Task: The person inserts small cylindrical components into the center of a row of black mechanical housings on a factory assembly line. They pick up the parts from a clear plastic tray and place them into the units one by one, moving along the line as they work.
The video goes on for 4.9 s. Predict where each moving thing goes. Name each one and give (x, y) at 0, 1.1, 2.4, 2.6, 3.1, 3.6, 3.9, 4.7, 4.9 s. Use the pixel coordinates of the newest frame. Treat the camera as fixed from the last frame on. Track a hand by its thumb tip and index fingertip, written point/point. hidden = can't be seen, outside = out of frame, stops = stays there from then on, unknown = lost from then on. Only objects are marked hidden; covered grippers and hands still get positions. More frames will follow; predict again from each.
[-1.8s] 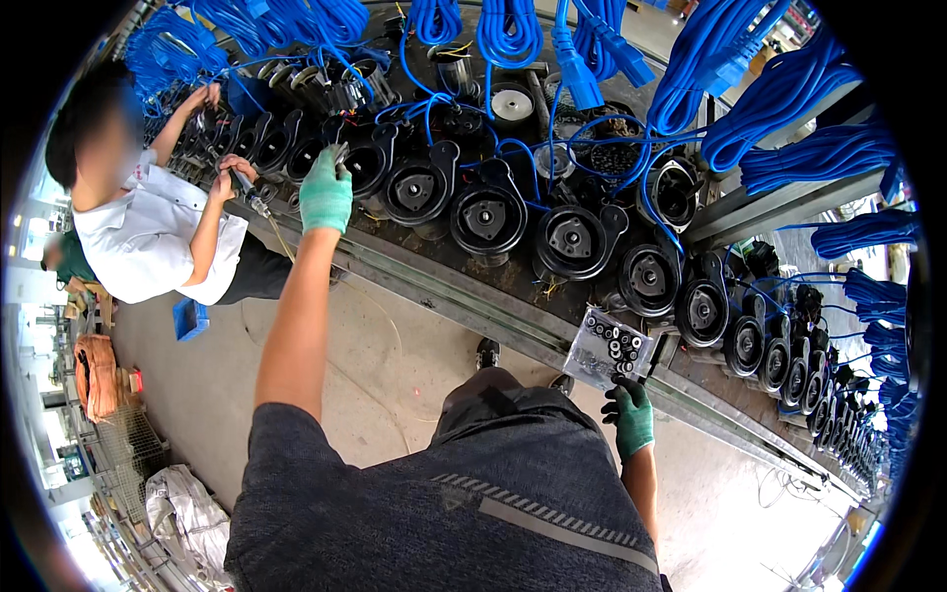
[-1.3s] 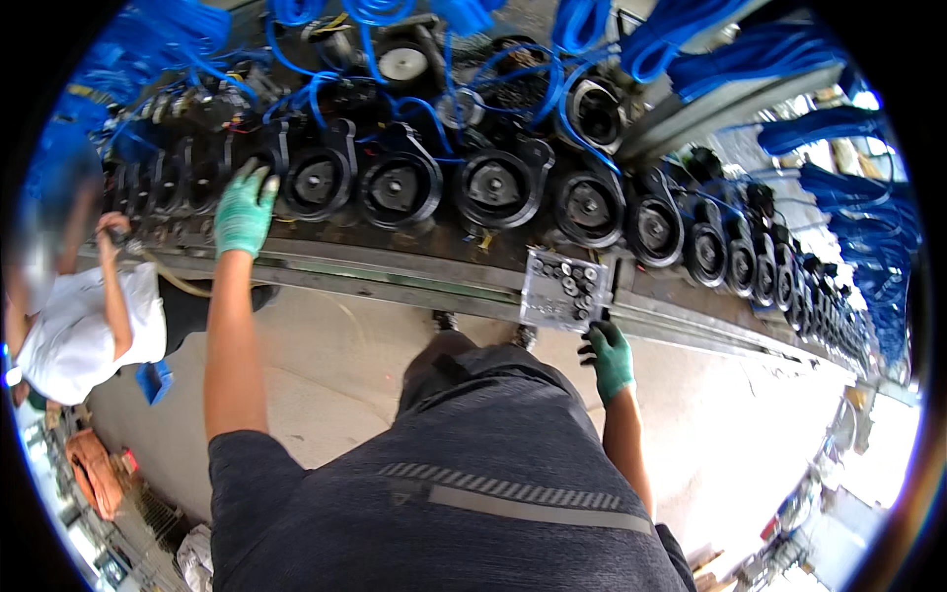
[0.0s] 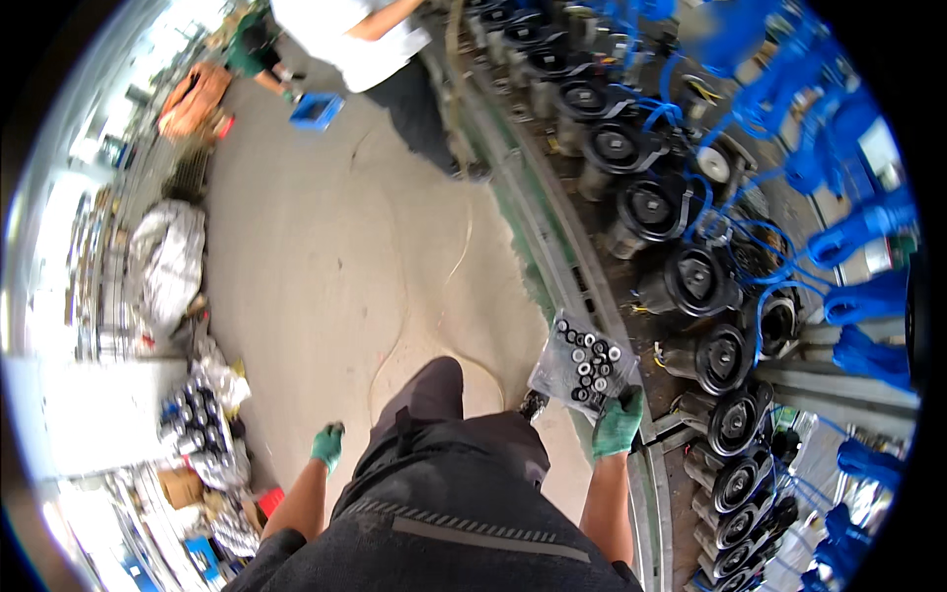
clear plastic tray of bearings: (584, 366) (278, 214) (314, 42) (323, 27) outside outside outside stops
left hand: (341, 423)/(343, 427) (258, 297)/(263, 298) (271, 100)/(274, 102) (268, 99)/(270, 102) (336, 18)/(337, 18) outside stops
right hand: (608, 403)/(622, 377) (294, 209)/(292, 199) (321, 41)/(324, 36) (333, 26)/(335, 23) outside outside outside stops

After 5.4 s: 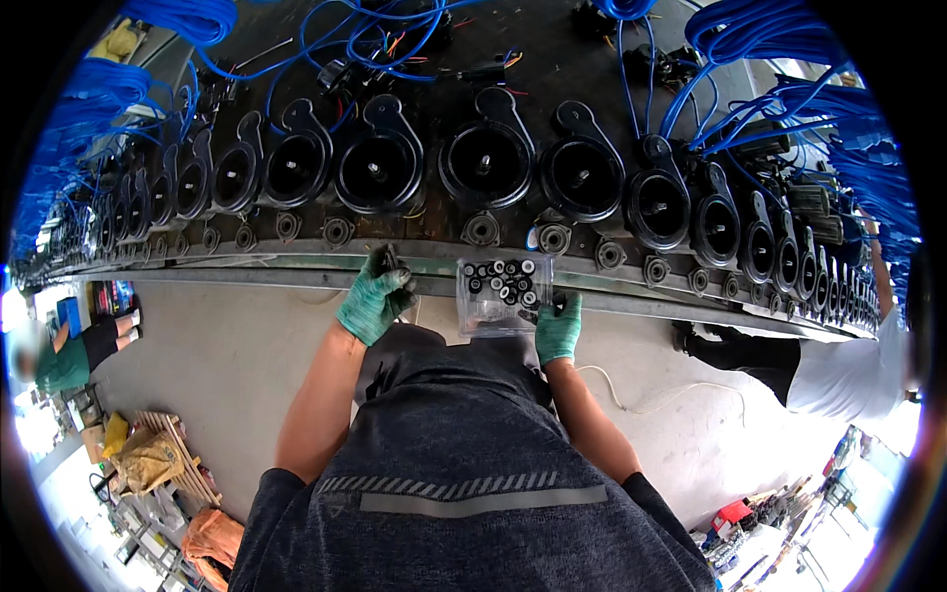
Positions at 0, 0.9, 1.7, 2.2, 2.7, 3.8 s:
clear plastic tray of bearings: (505, 293) (488, 283) (491, 271) (491, 271) (489, 289) (488, 292)
triangular metal bearing flange: (394, 275) (433, 290) (452, 290) (475, 290) (361, 152) (374, 153)
left hand: (404, 276)/(395, 251) (425, 270)/(446, 276) (451, 297)/(459, 266) (469, 304)/(473, 273) (359, 171)/(358, 147) (370, 176)/(372, 152)
right hand: (544, 304)/(552, 299) (495, 290)/(501, 282) (469, 295)/(477, 274) (473, 303)/(478, 281) (511, 280)/(513, 262) (486, 280)/(485, 275)

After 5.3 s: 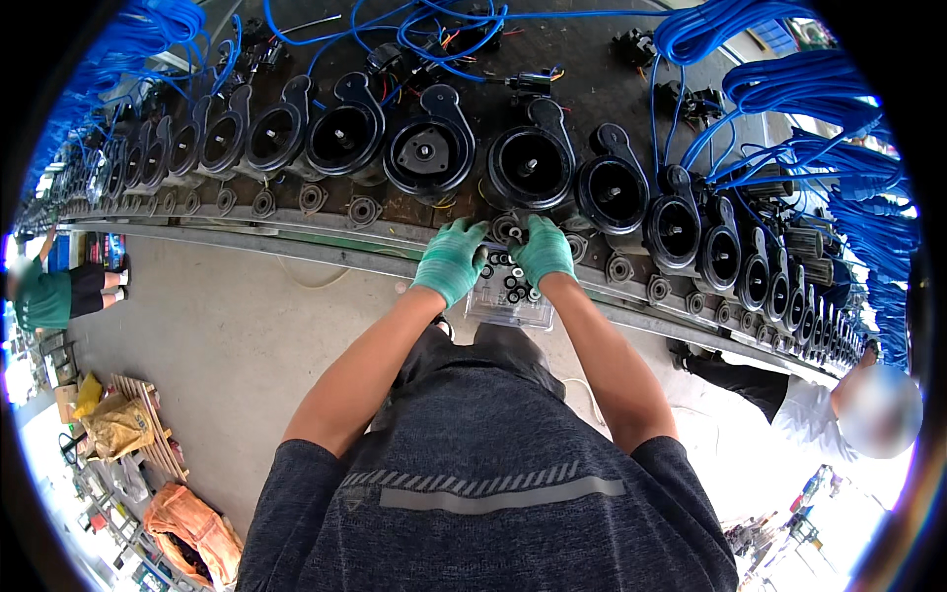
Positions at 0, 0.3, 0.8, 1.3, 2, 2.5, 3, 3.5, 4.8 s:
clear plastic tray of bearings: (509, 290) (509, 290) (509, 290) (509, 290) (510, 287) (489, 271) (485, 272) stops
triangular metal bearing flange: (506, 228) (507, 230) (507, 231) (506, 227) (549, 153) (529, 163) stops
left hand: (480, 250)/(483, 224) (487, 250)/(494, 232) (495, 257)/(499, 237) (497, 250)/(495, 223) (470, 253)/(467, 237) (454, 246)/(438, 225) (464, 263)/(460, 246) (547, 268)/(560, 245) (544, 263)/(557, 227)
right hand: (512, 243)/(525, 226) (513, 237)/(522, 218) (514, 233)/(522, 228) (511, 230)/(532, 220) (559, 185)/(560, 172) (534, 239)/(525, 219) (506, 266)/(499, 254) (569, 250)/(572, 245) (560, 250)/(561, 246)

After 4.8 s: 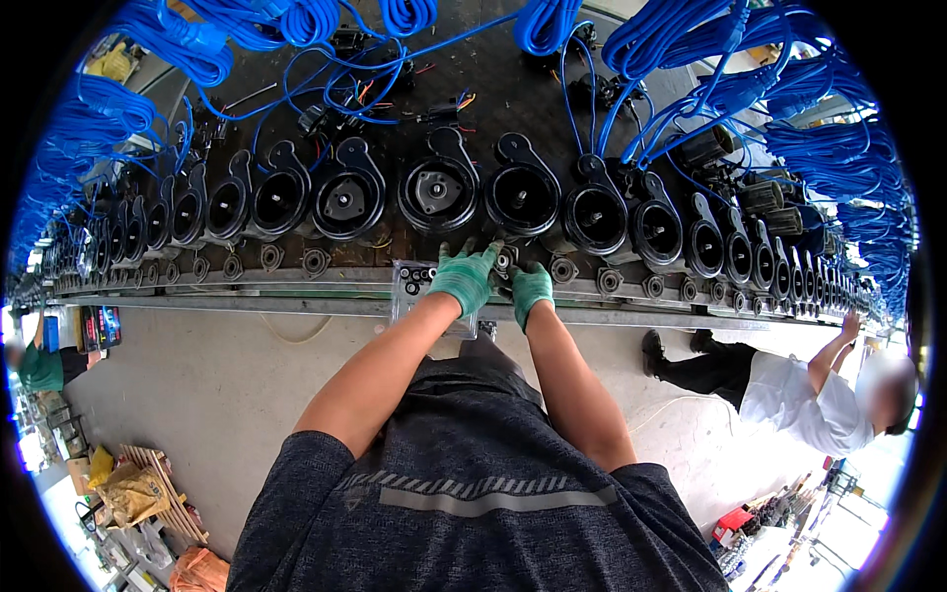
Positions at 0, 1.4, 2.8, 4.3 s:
clear plastic tray of bearings: (431, 297) (460, 294) (455, 297) (491, 294)
triangular metal bearing flange: (503, 262) (522, 195) stops
triangular metal bearing flange: (562, 269) (562, 269) (562, 273) (591, 214)
left hand: (489, 280)/(496, 244) (431, 298)/(421, 269) (540, 293)/(554, 271) (457, 291)/(445, 270)
right hand: (507, 266)/(508, 262) (483, 294)/(490, 282) (563, 276)/(567, 261) (604, 235)/(605, 222)

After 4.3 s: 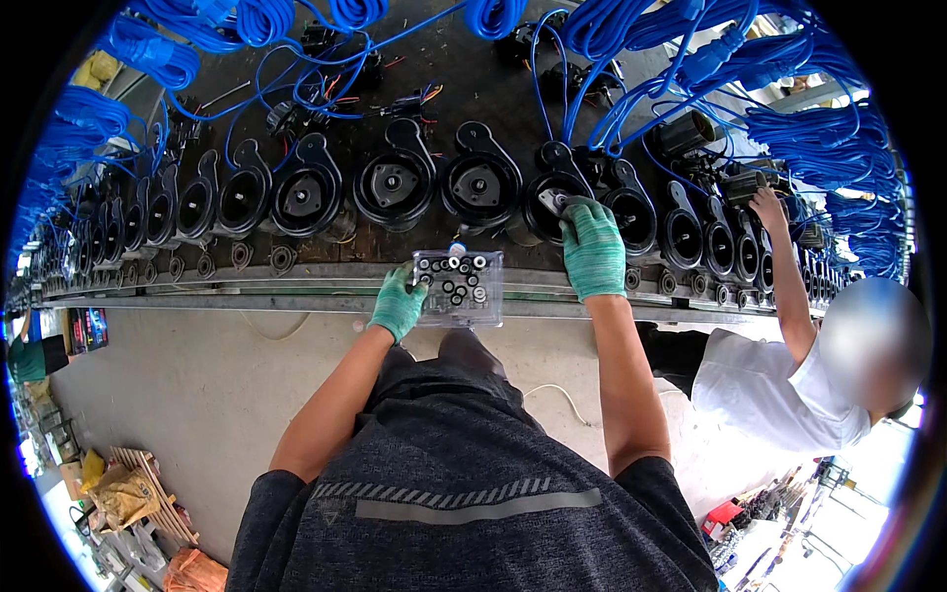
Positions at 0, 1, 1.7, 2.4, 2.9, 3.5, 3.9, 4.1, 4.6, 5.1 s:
triangular metal bearing flange: (582, 272) (582, 272) (577, 274) (572, 282) (646, 224) (627, 218) stops
left hand: (422, 285)/(411, 264) (466, 285)/(470, 268) (551, 295)/(569, 275) (557, 292)/(571, 267) (446, 280)/(447, 258) (435, 290)/(436, 269) (454, 295)/(457, 274) (450, 293)/(451, 274) (448, 295)/(452, 276) (590, 300)/(609, 284)
right hand: (568, 223)/(570, 210) (527, 282)/(527, 277) (579, 277)/(580, 278) (574, 274)/(578, 271) (645, 250)/(654, 235) (575, 281)/(575, 267) (483, 302)/(491, 286) (502, 294)/(513, 287) (625, 286)/(633, 283) (628, 283)/(629, 284)

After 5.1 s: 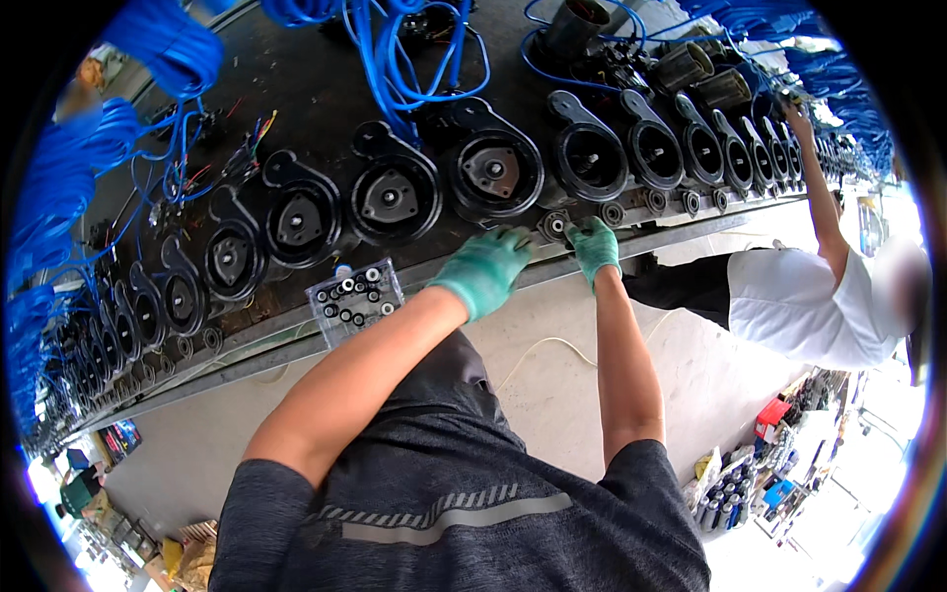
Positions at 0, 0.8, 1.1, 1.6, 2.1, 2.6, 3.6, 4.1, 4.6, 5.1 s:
triangular metal bearing flange: (555, 225) (562, 233) (555, 228) (595, 157) (587, 157) stops
triangular metal bearing flange: (611, 213) (611, 213) (611, 213) (610, 211) (609, 210) (499, 261) (442, 255) (444, 248) (449, 254) (464, 269)
small ring bearing: hidden hidden hidden hidden hidden (357, 322) hidden hidden hidden (463, 268)
left hand: (506, 272)/(525, 244) (536, 247)/(547, 219) (462, 280)/(469, 244) (348, 319)/(343, 297) (354, 326)/(350, 304) (356, 324)/(354, 301) (434, 264)/(438, 253) (430, 267)/(434, 251) (431, 270)/(431, 254) (408, 279)/(407, 244)
right hand: (565, 225)/(569, 224) (562, 221)/(563, 214) (572, 231)/(568, 218) (603, 171)/(601, 154) (611, 219)/(632, 202) (498, 266)/(507, 241) (459, 256)/(457, 252) (449, 250)/(454, 246) (449, 248)/(463, 240) (474, 268)/(478, 260)

